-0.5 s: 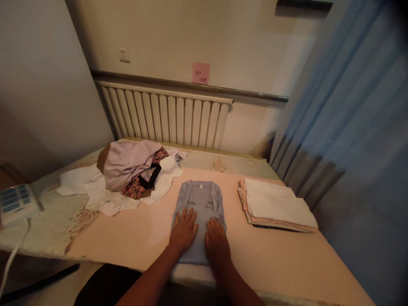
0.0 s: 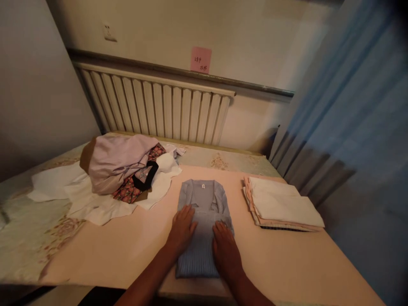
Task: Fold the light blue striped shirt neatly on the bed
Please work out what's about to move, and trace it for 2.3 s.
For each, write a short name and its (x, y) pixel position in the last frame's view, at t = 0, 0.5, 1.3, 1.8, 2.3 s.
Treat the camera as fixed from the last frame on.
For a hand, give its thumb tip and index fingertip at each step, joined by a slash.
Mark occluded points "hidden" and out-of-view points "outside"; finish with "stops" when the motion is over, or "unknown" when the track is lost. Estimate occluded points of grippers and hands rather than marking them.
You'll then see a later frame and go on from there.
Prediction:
left hand: (193, 221)/(194, 210) (171, 222)/(178, 218) (175, 219)/(175, 222) (174, 212)/(178, 213) (211, 247)/(215, 233)

